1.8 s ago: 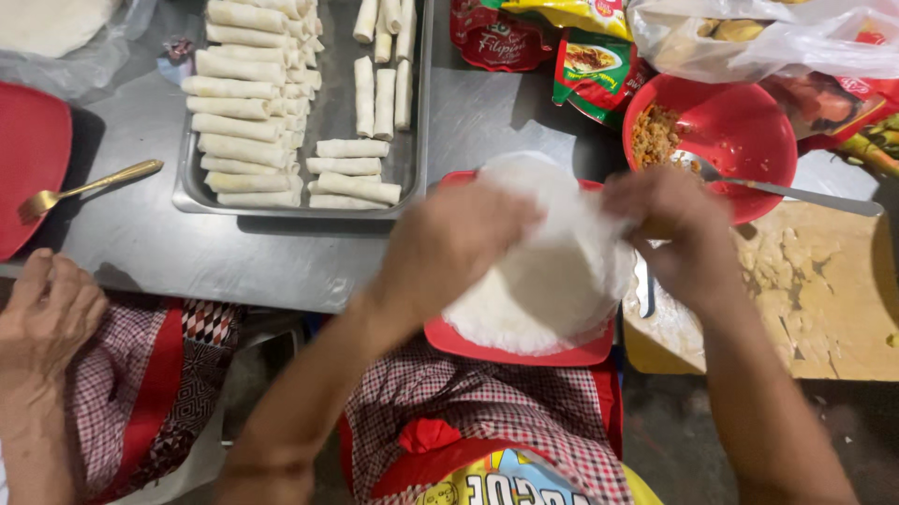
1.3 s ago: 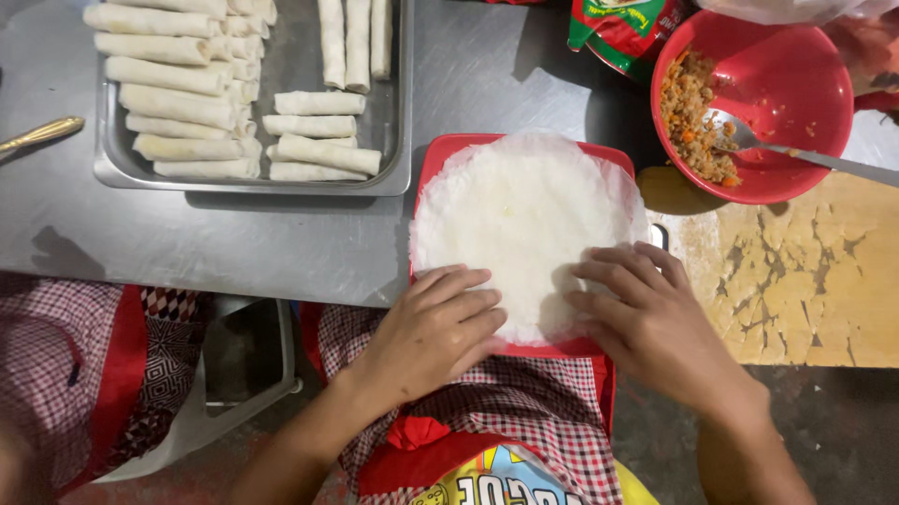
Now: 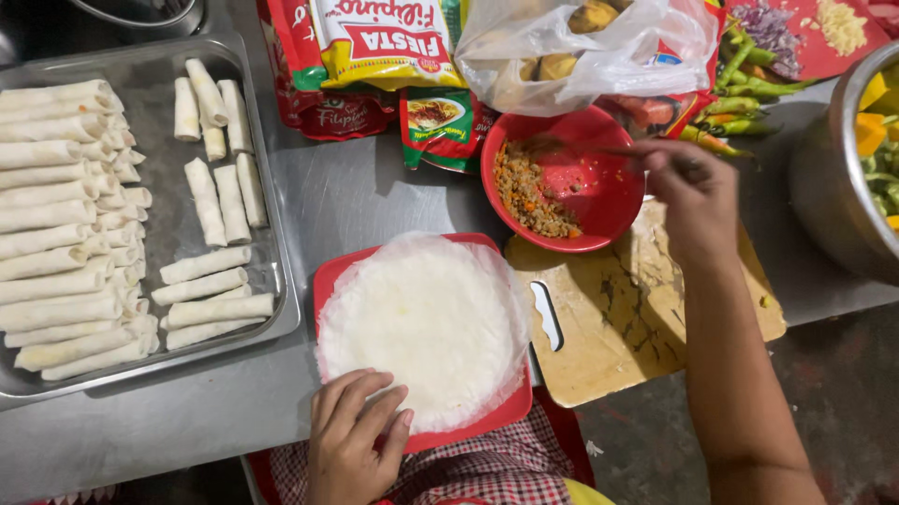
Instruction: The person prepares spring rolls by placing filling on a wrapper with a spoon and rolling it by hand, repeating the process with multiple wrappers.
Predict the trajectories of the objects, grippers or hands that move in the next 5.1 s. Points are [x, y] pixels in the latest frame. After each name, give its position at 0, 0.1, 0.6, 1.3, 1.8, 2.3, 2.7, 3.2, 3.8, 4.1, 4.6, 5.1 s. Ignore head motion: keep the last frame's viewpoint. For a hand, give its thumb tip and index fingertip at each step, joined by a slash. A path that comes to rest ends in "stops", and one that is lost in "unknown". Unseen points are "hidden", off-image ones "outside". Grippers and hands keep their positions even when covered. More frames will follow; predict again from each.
silver metal spoon: [618, 151] [615, 168] [637, 244] [637, 219] [657, 222] [521, 347] [535, 348] [545, 347] [539, 359] [538, 353] [551, 342] [548, 348]
left hand: [406, 413]/[401, 391] [404, 410]/[399, 389] [401, 411]/[399, 390] [408, 412]/[403, 387] [394, 397]/[389, 372] [372, 374]/[373, 343] [402, 385]/[387, 349] [427, 380]/[405, 342] [458, 349]/[419, 292] [451, 350]/[422, 294] [449, 359]/[412, 290] [443, 387]/[418, 349]
right hand: [667, 151]/[656, 141] [655, 186]/[642, 174] [677, 261]/[668, 254] [684, 221]/[675, 218] [708, 240]/[699, 241] [552, 350]/[540, 347] [566, 365]/[559, 359] [583, 360]/[569, 353] [573, 371]/[562, 364] [576, 364]/[566, 358] [602, 358]/[589, 351] [592, 361]/[580, 354]

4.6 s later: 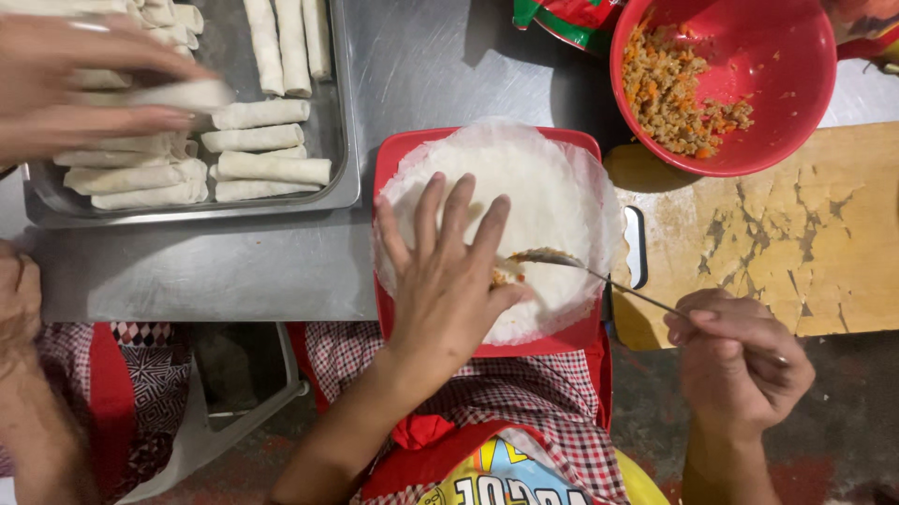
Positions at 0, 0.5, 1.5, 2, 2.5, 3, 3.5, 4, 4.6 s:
silver metal spoon: [639, 295] [629, 303] [657, 294] outside [851, 173] [749, 238] [620, 299] [643, 290] [608, 303]
left hand: [522, 288]/[500, 200] [508, 315]/[490, 268] [534, 295]/[525, 289] [491, 300]/[512, 284] [493, 304]/[489, 275] [484, 326]/[464, 268] [469, 302]/[454, 269] [483, 316]/[456, 263] [467, 307]/[449, 275]
right hand: [718, 341]/[701, 327] [702, 341]/[686, 327] [744, 332]/[727, 320] outside outside [872, 261]/[846, 275] [701, 332]/[689, 329] [741, 342]/[724, 336] [695, 345]/[678, 330]

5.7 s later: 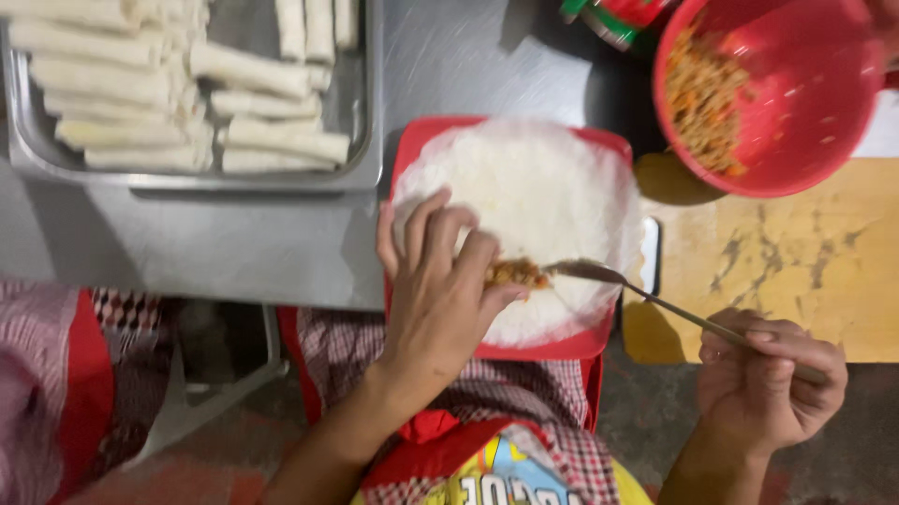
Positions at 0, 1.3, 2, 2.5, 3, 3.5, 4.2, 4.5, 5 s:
round white spring roll wrapper: [515, 231] [543, 224] [522, 232] [527, 237] [527, 243] [527, 245] [529, 250] [533, 250] [534, 224]
silver metal spoon: [681, 314] [749, 102] stops
left hand: [523, 299]/[498, 251] [455, 293]/[459, 281] [418, 245]/[407, 221] [400, 232]/[391, 210] [392, 259]/[399, 237] [393, 261]/[400, 229] [425, 271]/[406, 258] [423, 262]/[411, 259] [446, 248]/[430, 244]
right hand: [783, 368]/[760, 349] [580, 344]/[571, 328] [524, 149]/[516, 130] [460, 175]/[456, 167] [424, 229]/[417, 212] [454, 227]/[437, 223] [445, 230]/[433, 226] [448, 236]/[433, 231] [483, 319]/[490, 299]

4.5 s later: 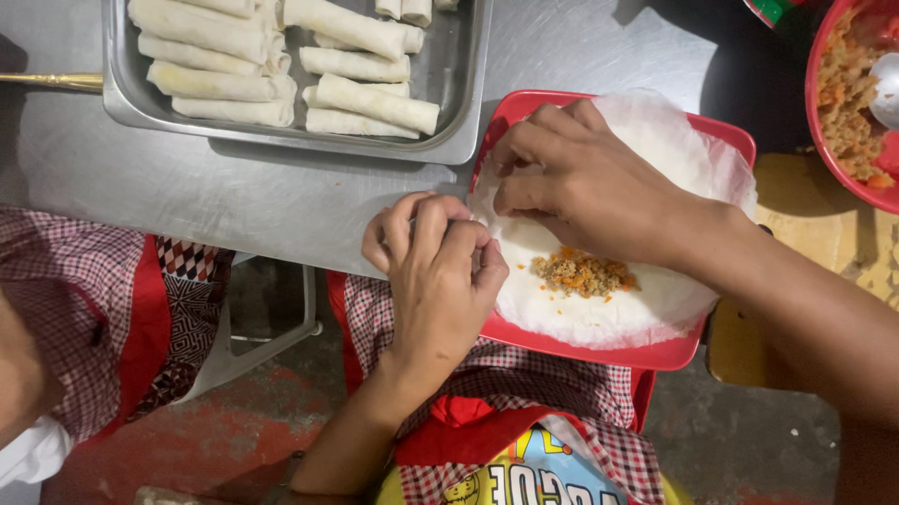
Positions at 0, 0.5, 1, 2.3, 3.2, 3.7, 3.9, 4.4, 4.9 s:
round white spring roll wrapper: [607, 244] [614, 217] [610, 214] [594, 232] [600, 228] [601, 227] [606, 222] [612, 220] [613, 227]
left hand: [491, 246]/[479, 242] [520, 234]/[506, 228] [516, 226]/[495, 192] [535, 271]/[532, 263] [579, 302]/[595, 267] [573, 276]/[582, 256] [567, 265]/[583, 256] [585, 289]/[607, 253] [573, 286]/[605, 256]
right hand: [524, 221]/[509, 214] [548, 313]/[562, 293] [551, 305]/[560, 287] [629, 282]/[634, 274] [604, 305]/[604, 255] [617, 300]/[598, 263] [619, 291]/[599, 260] [618, 259]/[618, 242] [624, 290]/[618, 259]

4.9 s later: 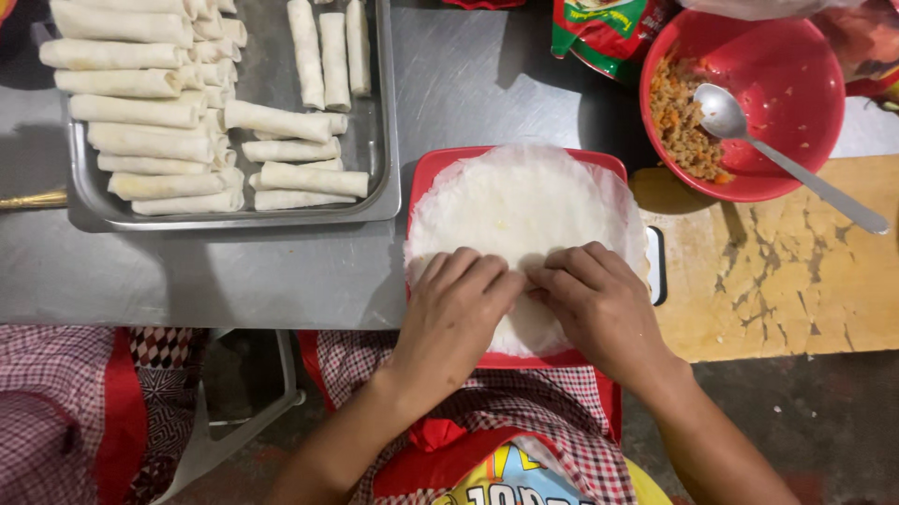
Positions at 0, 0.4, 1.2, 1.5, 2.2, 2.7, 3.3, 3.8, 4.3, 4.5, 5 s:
round white spring roll wrapper: [525, 245] [522, 241] [517, 239] [525, 235] [524, 214] [523, 265] [519, 260] [518, 258] [532, 261] stops
left hand: [497, 300]/[520, 271] [498, 281]/[500, 263] [495, 284]/[505, 268] [502, 271]/[509, 248] [507, 246]/[507, 238] [498, 306]/[506, 290] [497, 309]/[510, 292] [503, 293]/[506, 283] [512, 295]/[521, 282] [517, 288]/[548, 265] [520, 290]/[548, 268]
right hand: [549, 298]/[536, 272] [535, 299]/[518, 272] [546, 287]/[533, 261] [544, 280]/[534, 255] [543, 253]/[539, 239] [553, 303]/[542, 287] [545, 302]/[527, 277] [539, 304]/[527, 273] [581, 299]/[579, 259] [595, 297]/[596, 261] [581, 286]/[575, 270]

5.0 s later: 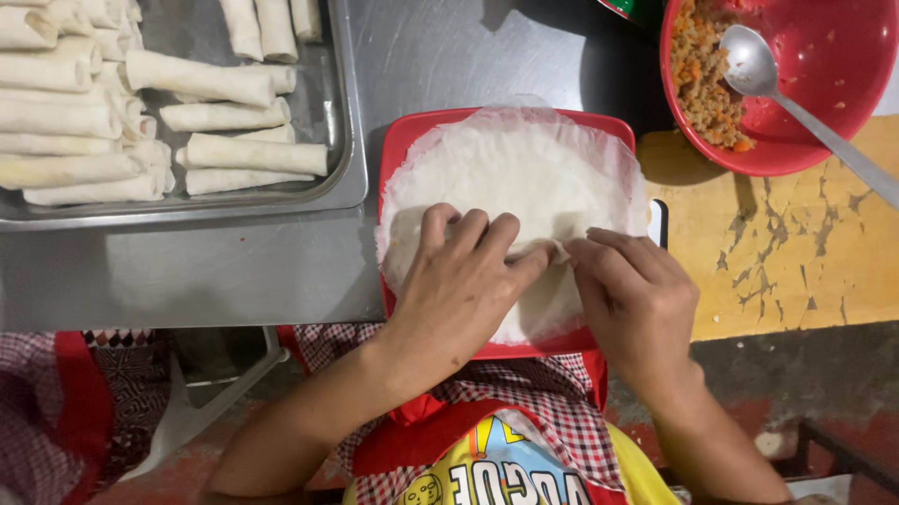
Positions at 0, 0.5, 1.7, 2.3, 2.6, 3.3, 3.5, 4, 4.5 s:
round white spring roll wrapper: [527, 229] [529, 229] [528, 226] [520, 224] [490, 246] [506, 243] [511, 247] [500, 239] [505, 238]
left hand: [511, 270]/[543, 242] [511, 278]/[524, 266] [502, 271]/[525, 246] [494, 264]/[516, 225] [401, 283]/[398, 249] [458, 269]/[451, 258] [468, 296]/[471, 267] [461, 274]/[469, 243] [463, 239]/[464, 226]
right hand: [580, 263]/[575, 247] [571, 260]/[582, 248] [585, 221]/[569, 204] [540, 291]/[528, 254] [552, 302]/[488, 261] [548, 314]/[487, 262] [555, 288]/[552, 253] [552, 269]/[531, 239] [542, 246]/[539, 228]

